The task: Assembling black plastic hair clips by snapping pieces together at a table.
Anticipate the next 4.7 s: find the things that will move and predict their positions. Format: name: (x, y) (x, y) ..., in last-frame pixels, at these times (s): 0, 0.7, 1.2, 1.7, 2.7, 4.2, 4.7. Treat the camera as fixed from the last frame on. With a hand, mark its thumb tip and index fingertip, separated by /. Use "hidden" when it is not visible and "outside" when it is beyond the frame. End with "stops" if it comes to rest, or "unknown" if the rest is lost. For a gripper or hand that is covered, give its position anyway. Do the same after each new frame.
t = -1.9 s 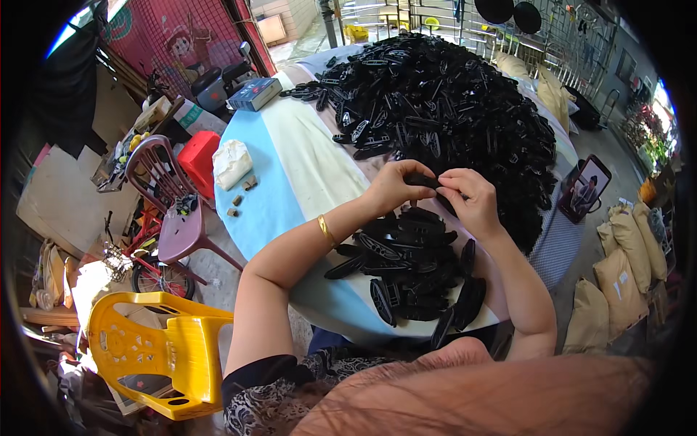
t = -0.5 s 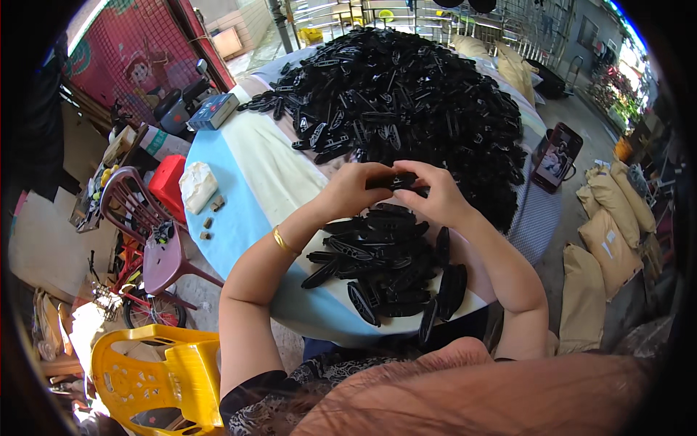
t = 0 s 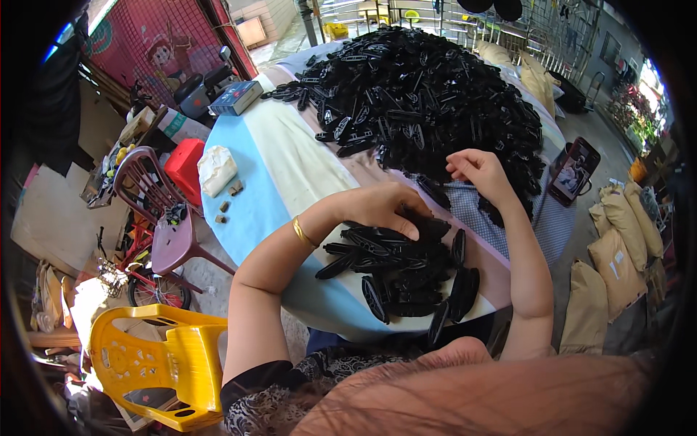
black plastic hair clip: (427, 226) (453, 240) hidden hidden hidden hidden hidden
black plastic hair clip: (433, 192) (425, 189) (420, 174) (411, 171) (413, 151) (416, 171) (430, 222)
left hand: (416, 228)/(425, 212) (412, 198)/(416, 183) (414, 178)/(420, 164) (410, 172)/(417, 158) (404, 156)/(419, 141) (422, 179)/(422, 162) (421, 231)/(426, 208)
right hand: (449, 165)/(445, 163) (444, 182)/(444, 172) (434, 175)/(437, 165) (443, 162)/(445, 159) (441, 167)/(441, 162) (424, 183)/(424, 166) (422, 191)/(416, 179)

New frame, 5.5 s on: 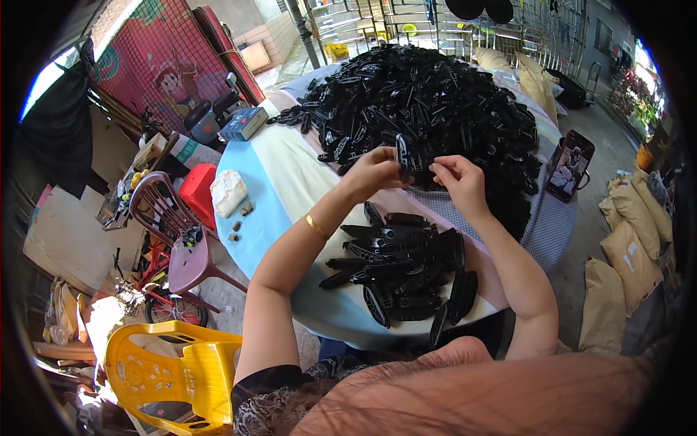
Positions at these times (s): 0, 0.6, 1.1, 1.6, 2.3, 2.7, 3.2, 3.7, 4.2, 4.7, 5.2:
black plastic hair clip: (404, 157) (415, 179) (409, 185) (403, 194) (418, 189) hidden hidden hidden hidden hidden hidden
black plastic hair clip: hidden hidden hidden hidden hidden hidden (415, 154) (415, 175) (400, 191) (409, 190) (415, 199)
left hand: (400, 166)/(403, 157) (412, 186)/(417, 177) (402, 174)/(413, 183) (402, 180)/(410, 193) (409, 204)/(417, 186) (412, 192)/(422, 178) (408, 155)/(415, 142) (404, 172)/(408, 161) (405, 171)/(414, 179) (403, 201)/(412, 186) (409, 214)/(422, 195)
right hand: (432, 168)/(433, 163) (426, 179)/(429, 176) (427, 187)/(420, 183) (422, 198)/(419, 188) (421, 196)/(420, 176) (433, 186)/(436, 180) (439, 179)/(438, 177) (431, 177)/(430, 175) (423, 194)/(419, 190) (417, 193)/(415, 181) (434, 174)/(426, 169)

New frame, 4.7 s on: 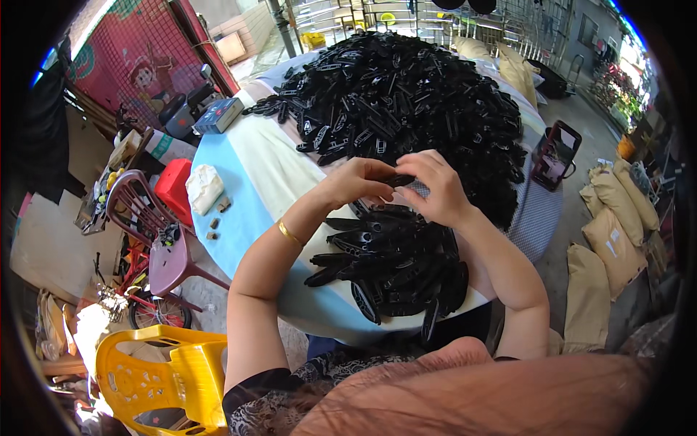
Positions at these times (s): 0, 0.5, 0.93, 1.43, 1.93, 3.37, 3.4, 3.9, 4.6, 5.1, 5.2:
black plastic hair clip: (396, 180) (402, 190) (392, 252) stops
black plastic hair clip: hidden hidden hidden hidden (397, 170) (400, 178) (408, 200) hidden hidden hidden hidden
black plastic hair clip: hidden hidden hidden hidden hidden hidden hidden (362, 163) (388, 168) (393, 167) (396, 168)
left hand: (389, 191)/(397, 176) (396, 205)/(409, 185) (386, 152)/(374, 148) (365, 150)/(363, 137) (394, 180)/(398, 162) (400, 196)/(400, 162) (401, 215)/(405, 180) (364, 166)/(354, 157) (400, 181)/(397, 166) (395, 175)/(395, 160) (393, 176)/(394, 160)
right hand: (404, 183)/(402, 171) (421, 163)/(412, 158) (417, 175)/(418, 168) (426, 179)/(424, 175) (414, 170)/(423, 162) (407, 167)/(399, 164) (403, 170)/(397, 161) (393, 184)/(389, 176) (409, 174)/(408, 170) (412, 180)/(407, 170) (407, 177)/(405, 162)

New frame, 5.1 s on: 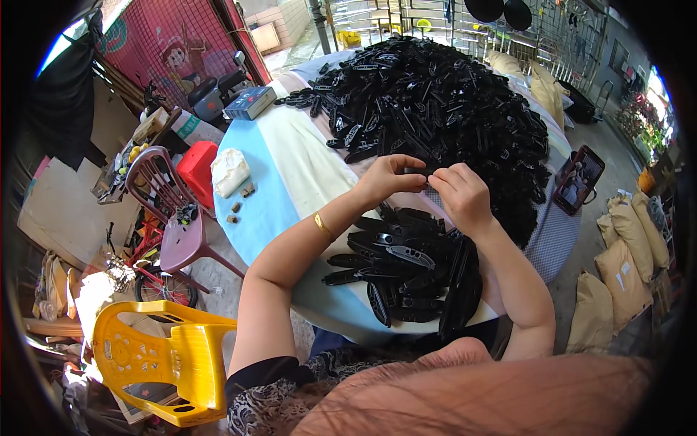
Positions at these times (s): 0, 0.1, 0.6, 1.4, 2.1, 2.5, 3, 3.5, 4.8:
black plastic hair clip: hidden hidden hidden (385, 146) (434, 168) (432, 170) (421, 187) (423, 178) hidden
left hand: (421, 181)/(422, 166) (419, 182)/(421, 166) (420, 195)/(428, 178) (388, 146)/(384, 133) (432, 182)/(439, 166) (425, 172)/(431, 168) (419, 171)/(425, 185) (422, 190)/(426, 184) (425, 161)/(429, 153)
right hand: (437, 187)/(433, 177) (433, 184)/(432, 169) (441, 177)/(435, 165) (445, 183)/(451, 174) (448, 169)/(452, 165) (447, 173)/(448, 170) (444, 191)/(437, 183) (436, 190)/(434, 179) (437, 176)/(437, 176)

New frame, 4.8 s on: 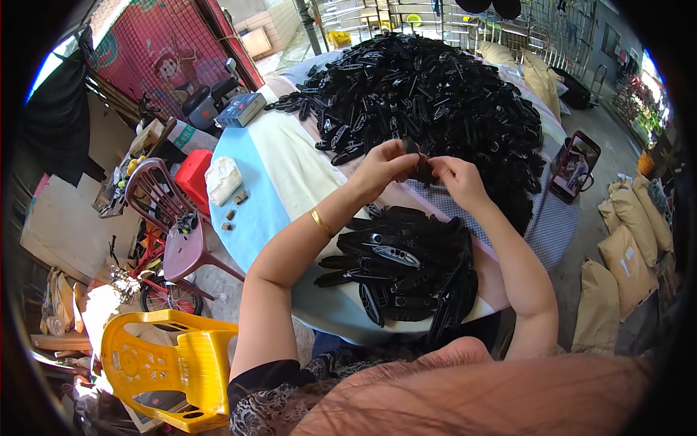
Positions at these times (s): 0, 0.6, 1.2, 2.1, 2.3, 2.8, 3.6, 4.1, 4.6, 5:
black plastic hair clip: hidden hidden hidden hidden (378, 153) (420, 166) (423, 172) (430, 225) hidden hidden
left hand: (414, 158)/(417, 149) (417, 176)/(422, 167) (418, 170)/(419, 155) (397, 160)/(391, 153) (381, 161)/(374, 152) (413, 172)/(417, 157) (418, 177)/(419, 162) (415, 223)/(424, 215) (429, 174)/(414, 160) (401, 169)/(402, 157)
right hand: (427, 172)/(428, 172) (434, 168)/(434, 162) (424, 179)/(427, 170) (454, 176)/(459, 172) (441, 171)/(442, 165) (436, 166)/(439, 162) (423, 184)/(424, 169) (455, 159)/(457, 157) (452, 172)/(451, 166) (440, 169)/(437, 159)

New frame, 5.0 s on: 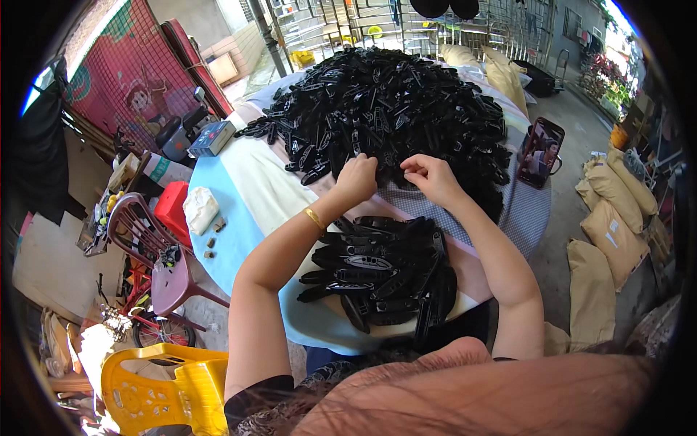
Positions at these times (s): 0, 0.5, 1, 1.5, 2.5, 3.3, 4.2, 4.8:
black plastic hair clip: (378, 171) (388, 175) (384, 174) (376, 192) (409, 230) hidden hidden hidden
black plastic hair clip: hidden hidden hidden hidden hidden (353, 161) (392, 182) (386, 180)
left hand: (368, 180)/(368, 168) (385, 185)/(388, 168) (377, 171)/(385, 166) (379, 175)/(384, 191) (390, 230)/(398, 215) (362, 172)/(356, 158) (388, 188)/(389, 182) (383, 179)/(386, 169)
right hand: (405, 175)/(402, 166) (402, 167)/(404, 162) (400, 172)/(403, 168) (400, 189)/(390, 186) (429, 166)/(436, 166) (439, 190)/(437, 187) (401, 182)/(399, 176) (394, 187)/(393, 176)

